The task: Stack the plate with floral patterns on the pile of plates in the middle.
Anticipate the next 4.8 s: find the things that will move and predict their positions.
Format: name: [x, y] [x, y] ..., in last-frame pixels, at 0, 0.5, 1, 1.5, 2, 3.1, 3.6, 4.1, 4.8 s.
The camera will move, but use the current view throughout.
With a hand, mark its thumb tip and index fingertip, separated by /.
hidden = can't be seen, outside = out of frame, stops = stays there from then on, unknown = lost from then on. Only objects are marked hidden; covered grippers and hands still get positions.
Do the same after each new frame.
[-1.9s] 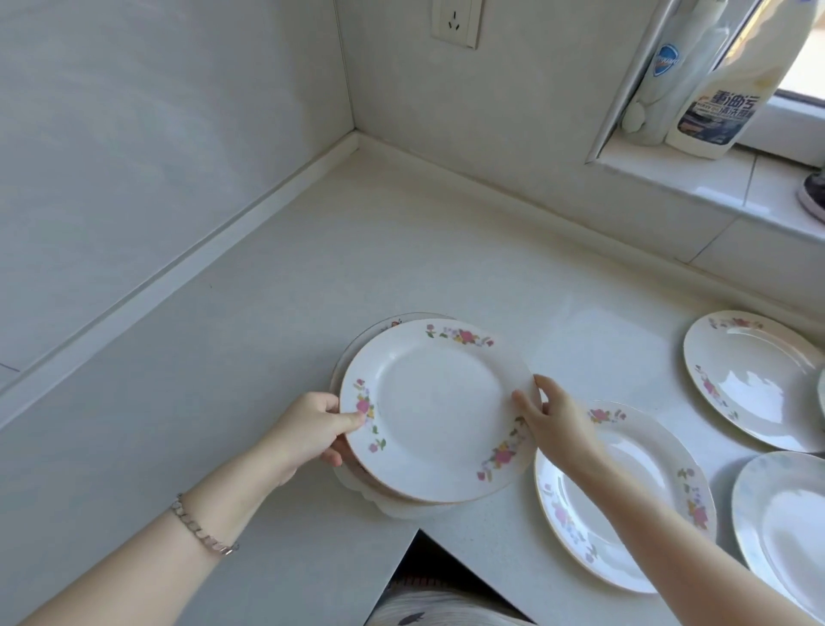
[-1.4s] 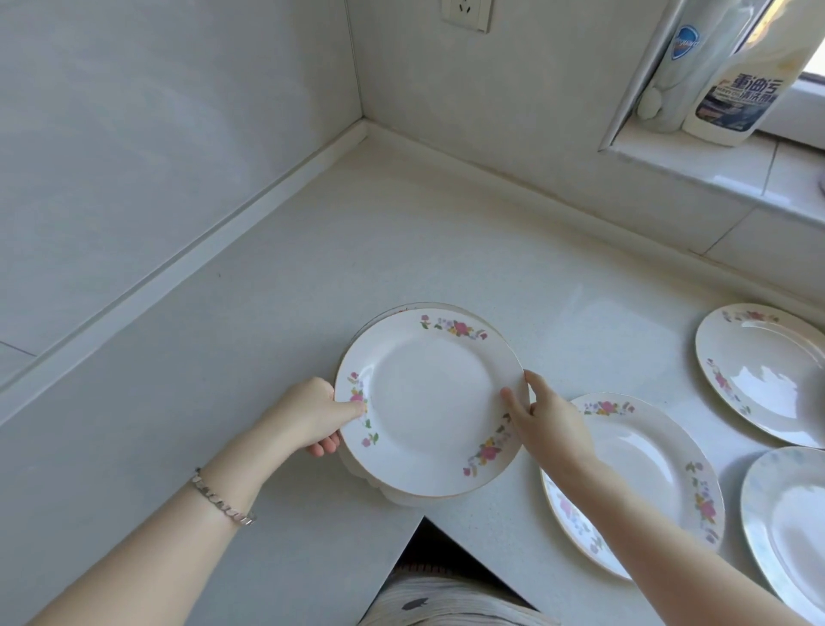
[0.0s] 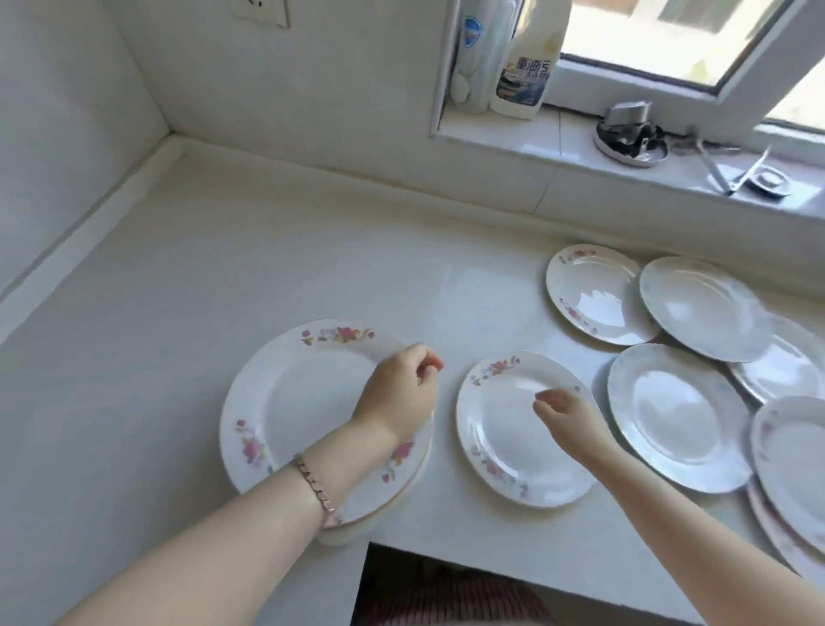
white plate with pink flowers: [528, 428] [528, 428] [557, 395] [580, 378] [429, 389] [333, 421] [317, 433] hidden hidden
white plate with blue patterned rim: [705, 307] [705, 307] [705, 307] [703, 314] [592, 308] [466, 337] [427, 359] [349, 420] [335, 418]
left hand: [426, 364]/[438, 365] [488, 426]/[450, 426] [488, 376]/[497, 394] [500, 364]/[514, 385] [331, 384]/[344, 418] [237, 414]/[226, 441] [236, 418]/[227, 387] [224, 404]/[237, 385] [224, 412]/[241, 385]
right hand: [537, 403]/[533, 396] [688, 441]/[674, 436] [733, 354]/[720, 369] [716, 355]/[707, 346] [642, 363]/[642, 342] [520, 384]/[510, 364] [497, 395]/[482, 381] [426, 413]/[414, 410] [397, 371]/[405, 354]

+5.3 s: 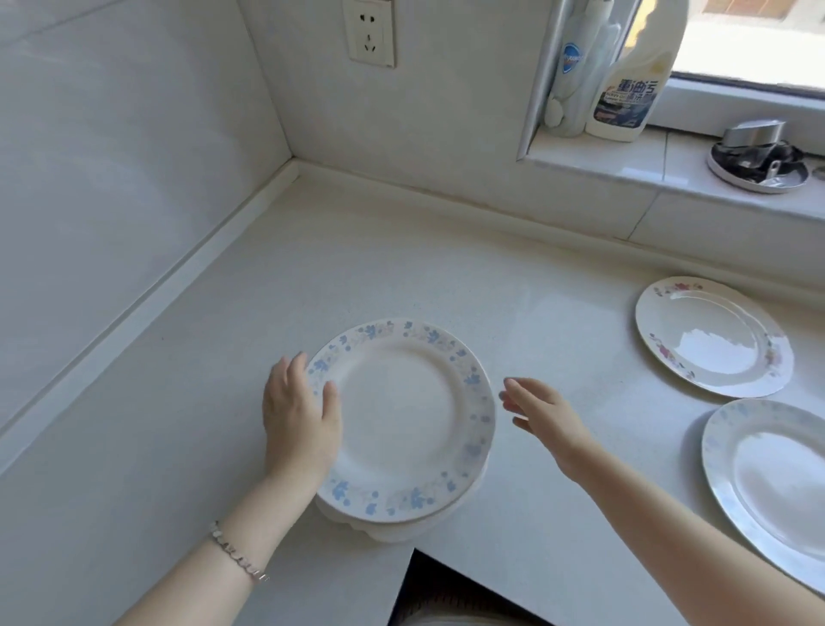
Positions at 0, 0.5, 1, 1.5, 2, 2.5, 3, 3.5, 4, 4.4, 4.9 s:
white plate with blue patterned rim: [782, 488] [782, 488] [795, 494] [821, 499] outside [649, 382] [375, 414] [377, 431] [282, 445] [282, 445] hidden
white plate with pink flowers: outside outside outside outside outside [793, 341] [551, 334] [513, 347] [430, 403] [415, 412] [390, 417]
left hand: [325, 380]/[303, 360] [669, 444]/[688, 446] [717, 491]/[697, 483] [715, 492]/[693, 483] [705, 493]/[727, 493] [453, 381]/[470, 372] [289, 431]/[299, 422] [317, 442]/[311, 456] [291, 418]/[281, 444] [299, 401]/[289, 378] [301, 397]/[297, 368]
right hand: [502, 384]/[495, 383] outside/[818, 463] outside outside outside outside/[800, 346] [611, 328]/[589, 336] [570, 335]/[561, 342] [488, 362]/[490, 365] [478, 375]/[491, 378] [457, 379]/[468, 342]

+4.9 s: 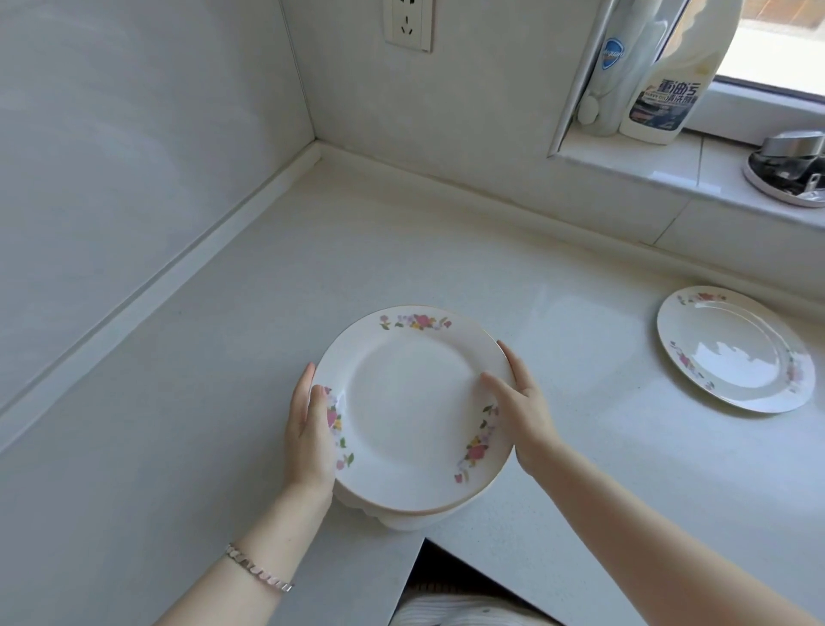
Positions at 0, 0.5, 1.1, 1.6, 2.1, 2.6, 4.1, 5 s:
white plate with pink flowers: [735, 348] [735, 348] [735, 348] [746, 344] [766, 354] [661, 343] [411, 402] [370, 425]
white plate with pink flowers: outside outside outside outside outside outside [596, 341] [468, 391]
left hand: [324, 382]/[321, 353] [429, 366]/[408, 348] [709, 389]/[719, 396] [749, 377]/[722, 365] [740, 376]/[740, 361] [600, 373]/[619, 361] [324, 337]/[352, 334] [329, 347]/[343, 329]
right hand: [480, 374]/[491, 338] [545, 399]/[531, 400] outside outside outside outside [639, 378]/[647, 367] [528, 409]/[535, 393]

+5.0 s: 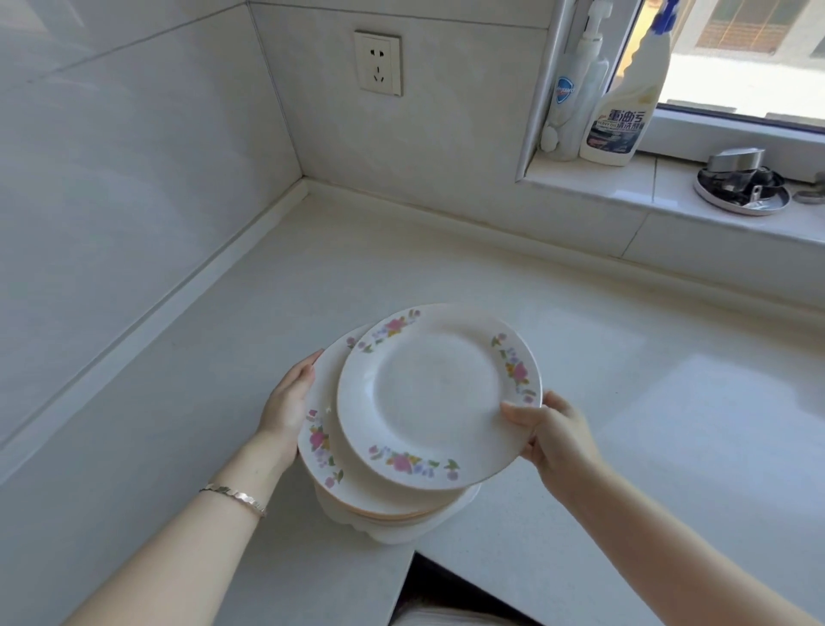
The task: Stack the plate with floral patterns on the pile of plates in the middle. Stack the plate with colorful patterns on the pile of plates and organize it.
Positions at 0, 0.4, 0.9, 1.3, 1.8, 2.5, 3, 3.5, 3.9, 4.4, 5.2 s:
white plate with pink flowers: [440, 396] [410, 417] [401, 419] [399, 417] [400, 418] hidden hidden hidden hidden hidden [481, 387]
white plate with pink flowers: outside outside outside outside outside outside outside outside outside [522, 404] [379, 408]
blue-rimmed dish with orange tulips: outside outside outside outside outside outside outside outside outside [738, 378] [601, 350]
left hand: [313, 365]/[326, 349] [312, 363]/[325, 345] [305, 364]/[328, 351] [301, 376]/[322, 358] [308, 366]/[310, 359] [816, 543]/outside outside outside [811, 472]/outside [392, 378]/[415, 404] [280, 396]/[290, 421]
right hand: [499, 412]/[504, 397] [474, 415]/[491, 396] [472, 402]/[484, 392] [463, 347]/[456, 343] [473, 350]/[455, 362] outside outside outside outside outside [670, 375]/[660, 371]

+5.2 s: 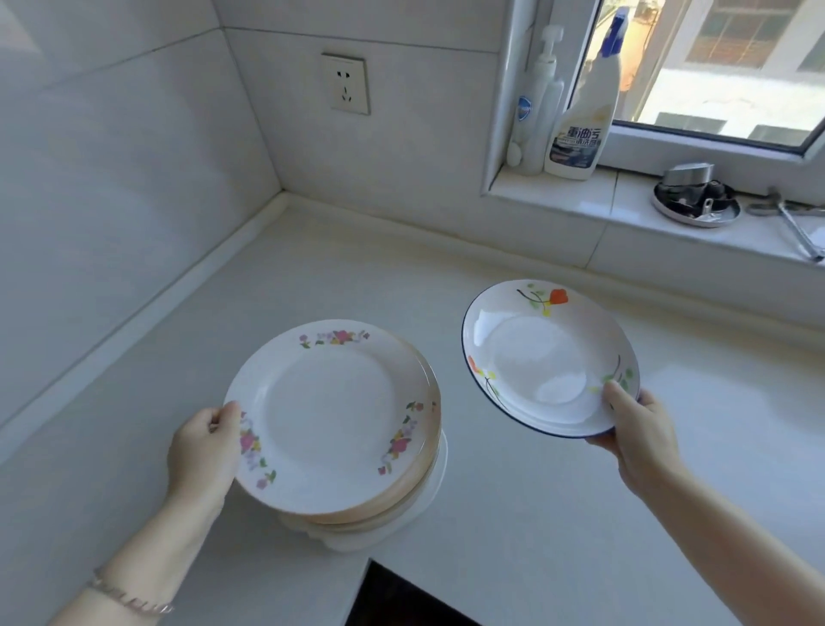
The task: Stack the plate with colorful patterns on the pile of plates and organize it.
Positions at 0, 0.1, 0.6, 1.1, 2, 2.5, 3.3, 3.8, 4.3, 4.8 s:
white plate with pink flowers: [327, 416] [329, 417] [342, 416] [338, 417] [355, 491] stops
blue-rimmed dish with orange tulips: [550, 358] [542, 364] [527, 377] [492, 381] [359, 396] [357, 398] hidden hidden hidden [325, 363]
left hand: [230, 404]/[240, 429] [229, 405]/[224, 443] [257, 406]/[235, 400] [265, 419]/[243, 394] [267, 430]/[243, 390] [247, 416]/[238, 387] outside outside outside [745, 478]/[773, 486]
right hand: [606, 382]/[598, 378] [600, 381]/[592, 378] [581, 398]/[572, 393] [546, 390]/[537, 387] [412, 393]/[426, 383] [400, 382]/[422, 354] outside outside outside outside

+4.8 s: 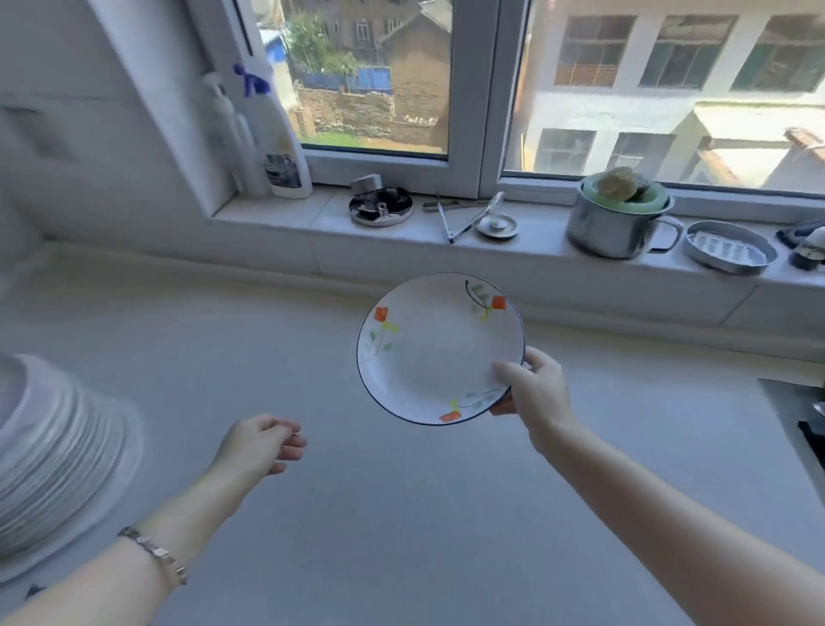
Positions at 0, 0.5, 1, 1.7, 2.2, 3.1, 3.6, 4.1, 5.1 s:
white plate with pink flowers: outside outside outside outside outside outside outside outside [66, 325]
blue-rimmed dish with orange tulips: [441, 348] [11, 379] outside outside [10, 422] outside outside [10, 276] [63, 269]
stack of plates on a white platter: [52, 465] [52, 465] [52, 465] [52, 465] [52, 465] outside [22, 404] [31, 339] [89, 334]
left hand: [284, 427]/[301, 428] outside outside outside outside outside outside outside [19, 370]/[21, 363]
right hand: [496, 374]/[489, 366] [53, 401]/[30, 406] outside [3, 389]/[17, 400] [58, 420]/[104, 452] outside/[37, 435] [18, 342]/[47, 360] [19, 290]/[51, 312] [111, 327]/[117, 329]

